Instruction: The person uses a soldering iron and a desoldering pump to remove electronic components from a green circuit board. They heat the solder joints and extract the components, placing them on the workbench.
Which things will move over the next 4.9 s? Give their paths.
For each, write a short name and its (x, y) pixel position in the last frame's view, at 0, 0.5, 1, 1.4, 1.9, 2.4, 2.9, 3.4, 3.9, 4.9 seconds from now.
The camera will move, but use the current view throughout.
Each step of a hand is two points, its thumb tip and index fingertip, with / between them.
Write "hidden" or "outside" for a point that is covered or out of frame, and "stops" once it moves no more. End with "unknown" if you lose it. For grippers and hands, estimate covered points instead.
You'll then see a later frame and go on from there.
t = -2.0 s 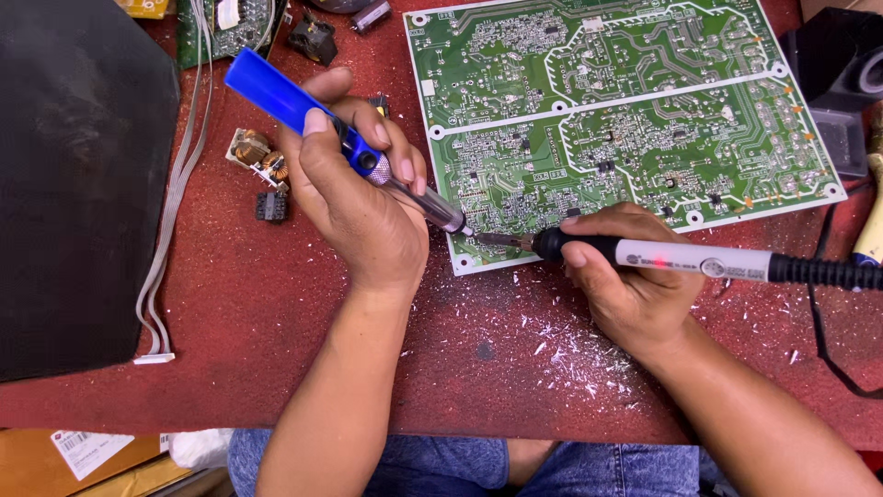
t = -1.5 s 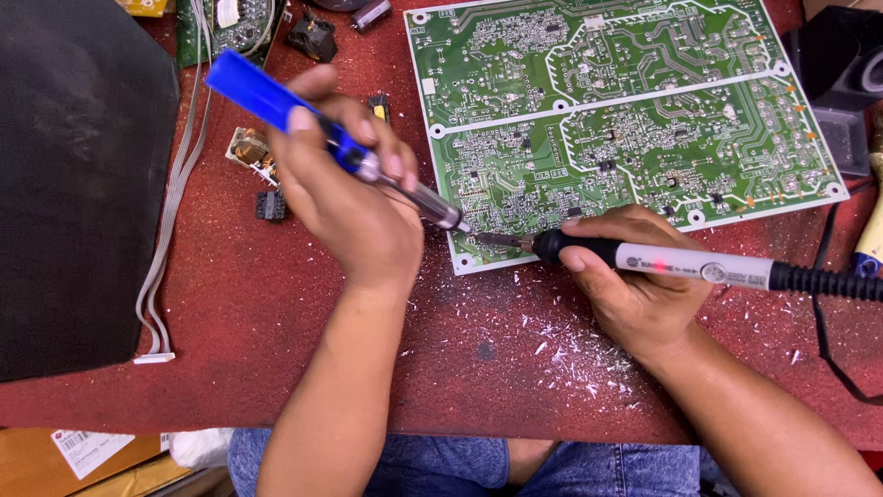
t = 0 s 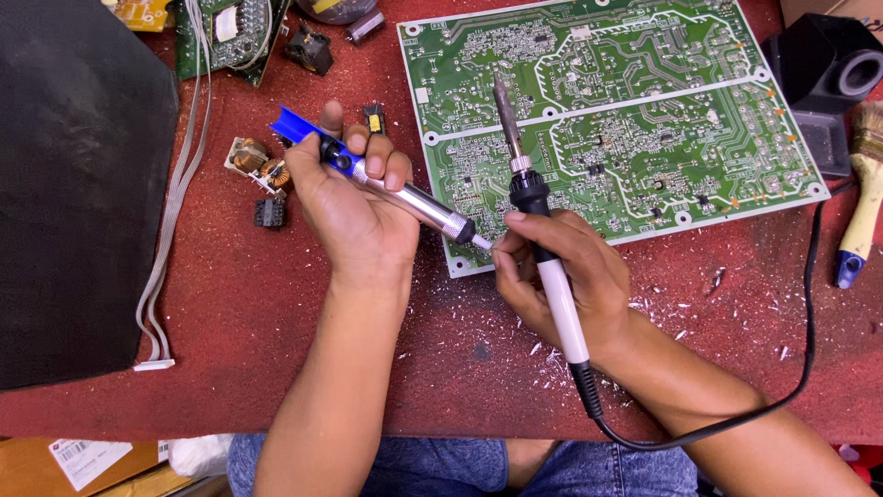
blue and silver desoldering pump: (373, 178) (354, 169) (304, 158) (338, 153) (343, 151) (344, 151) (354, 153) (351, 156) (375, 151) (311, 156)
soldering iron with white handle: (548, 262) (550, 261) (670, 250) (645, 272) (640, 275) (639, 277) (626, 288) (625, 284) (678, 251) (669, 266)
left hand: (315, 132)/(335, 112) (294, 125)/(315, 107) (240, 127)/(269, 89) (312, 123)/(304, 79) (317, 120)/(309, 78) (319, 122)/(313, 79) (338, 126)/(332, 85) (336, 131)/(330, 91) (383, 133)/(373, 90) (235, 125)/(354, 170)
right hand: (496, 250)/(515, 220) (498, 260)/(517, 225) (595, 238)/(583, 222) (572, 249)/(568, 233) (566, 254)/(561, 238) (564, 258)/(559, 241) (543, 266)/(552, 249) (544, 259)/(549, 246) (605, 228)/(604, 223) (590, 244)/(587, 231)

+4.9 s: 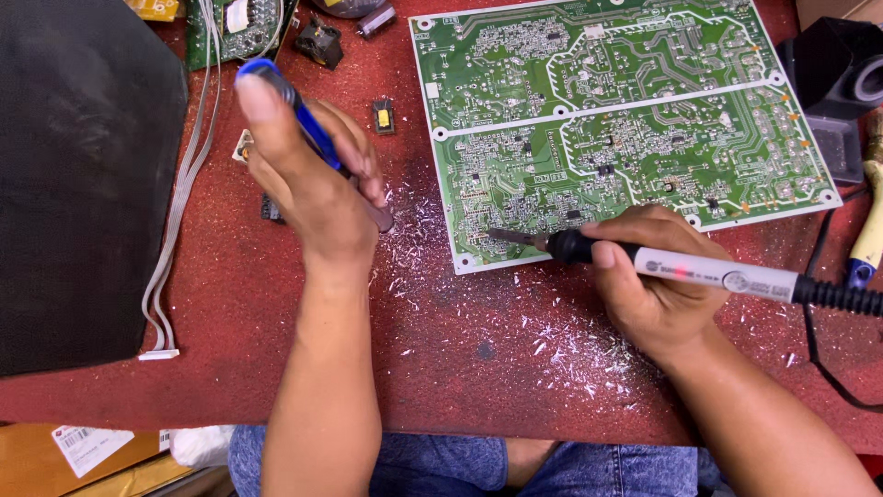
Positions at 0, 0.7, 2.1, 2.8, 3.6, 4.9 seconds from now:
blue and silver desoldering pump: (324, 146) (332, 149) (360, 154) (363, 146) (374, 142) (331, 150)
soldering iron with white handle: (679, 266) (658, 273) (653, 277) (652, 282) (668, 276) (690, 261)
left hand: (251, 112)/(366, 161) (289, 111)/(273, 59) (321, 117)/(324, 64) (383, 129)/(326, 60) (403, 132)/(345, 58) (238, 92)/(383, 131)
right hand: (599, 242)/(597, 229) (581, 249)/(577, 236) (582, 252)/(571, 241) (582, 260)/(569, 245) (589, 265)/(580, 246) (619, 238)/(603, 227)

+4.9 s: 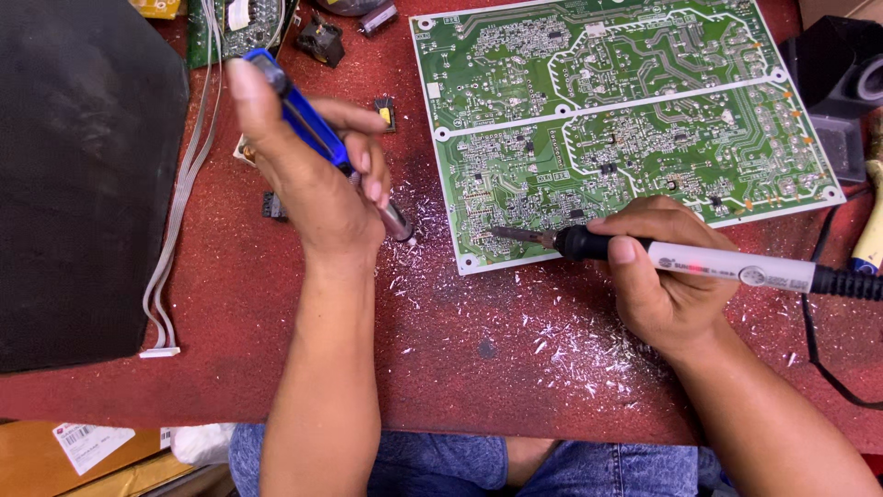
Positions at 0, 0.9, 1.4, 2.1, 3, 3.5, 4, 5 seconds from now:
blue and silver desoldering pump: (331, 149) (336, 138) (294, 100) (259, 110) (347, 124) (341, 129) (329, 133) (353, 137)
soldering iron with white handle: (690, 260) (692, 261) (691, 259) (730, 238) (734, 233) (671, 265) (658, 269) (652, 272)
left hand: (238, 91)/(383, 129) (319, 99)/(300, 73) (261, 69)/(255, 36) (270, 89)/(266, 53) (386, 179)/(325, 69) (249, 87)/(366, 121) (259, 85)/(359, 124) (311, 90)/(386, 132)
right hand: (619, 237)/(603, 226) (620, 235)/(605, 225) (615, 236)/(601, 226) (668, 210)/(647, 202) (682, 204)/(658, 196) (599, 244)/(585, 230) (590, 250)/(577, 235) (583, 252)/(571, 237)

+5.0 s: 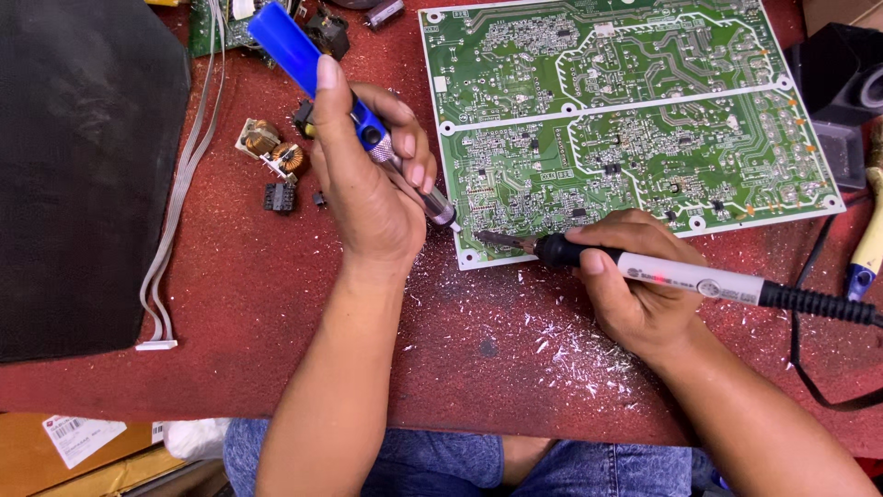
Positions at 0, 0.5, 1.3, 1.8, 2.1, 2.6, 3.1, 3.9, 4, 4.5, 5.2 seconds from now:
blue and silver desoldering pump: (364, 127) (369, 126) (360, 131) (378, 133) (457, 128) (327, 99) (327, 121) (350, 122) (332, 108) (352, 144) (336, 122)
soldering iron with white handle: (660, 272) (653, 280) (652, 276) (674, 260) (732, 228) (699, 245) (692, 254) (697, 256) (696, 256) (680, 245) (813, 162)
left hand: (324, 77)/(398, 123) (329, 75)/(406, 121) (314, 79)/(389, 120) (335, 82)/(408, 127) (497, 133)/(514, 125) (354, 110)/(388, 101) (288, 100)/(365, 89) (311, 85)/(350, 66) (306, 82)/(329, 60) (294, 109)/(325, 83) (259, 83)/(318, 55)
right hand: (590, 251)/(578, 235) (575, 256)/(572, 241) (571, 250)/(575, 238) (595, 240)/(594, 235) (672, 197)/(659, 195) (624, 223)/(623, 217) (616, 228)/(612, 224) (616, 226)/(611, 222) (619, 224)/(611, 221) (622, 222)/(626, 178) (786, 143)/(743, 134)

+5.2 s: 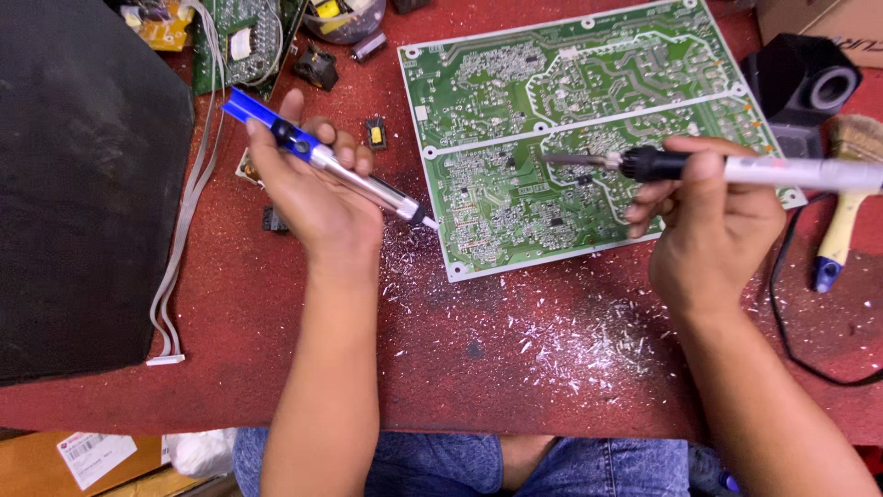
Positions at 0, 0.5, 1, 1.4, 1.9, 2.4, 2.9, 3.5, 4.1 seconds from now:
blue and silver desoldering pump: (320, 156) (381, 132) (380, 145) (398, 151) (402, 152) (411, 154) (414, 156) (424, 155) (424, 156)
soldering iron with white handle: (731, 168) (735, 151) (718, 190) (684, 210) (680, 218) (675, 221) (672, 223) (673, 244) (674, 257)
left hand: (251, 128)/(302, 100) (352, 98)/(360, 66) (350, 115)/(375, 82) (371, 117)/(401, 87) (379, 117)/(409, 89) (386, 120)/(419, 96) (389, 122)/(422, 97) (407, 128)/(432, 104) (410, 130)/(435, 110)
right hand: (705, 154)/(674, 147) (732, 127)/(693, 163) (678, 173)/(684, 183) (630, 204)/(635, 209) (632, 205)/(624, 219) (626, 208)/(622, 218) (622, 210)/(620, 218) (610, 233)/(614, 237) (607, 245)/(618, 246)

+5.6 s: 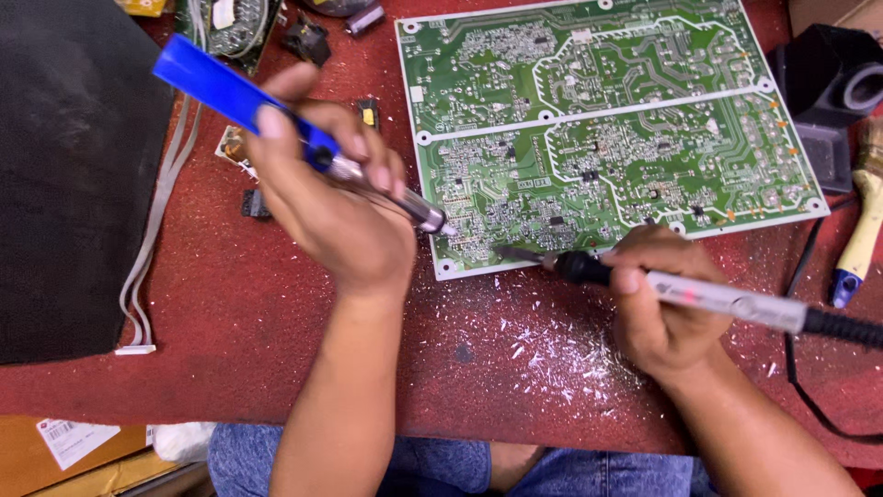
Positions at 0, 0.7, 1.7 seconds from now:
blue and silver desoldering pump: (315, 146) (388, 141) (389, 143)
soldering iron with white handle: (687, 293) (679, 306) (647, 356)
left hand: (268, 119)/(313, 79) (364, 110)/(401, 89) (370, 111)/(404, 91)
right hand: (622, 275)/(625, 272) (617, 284)/(615, 275) (578, 315)/(595, 323)

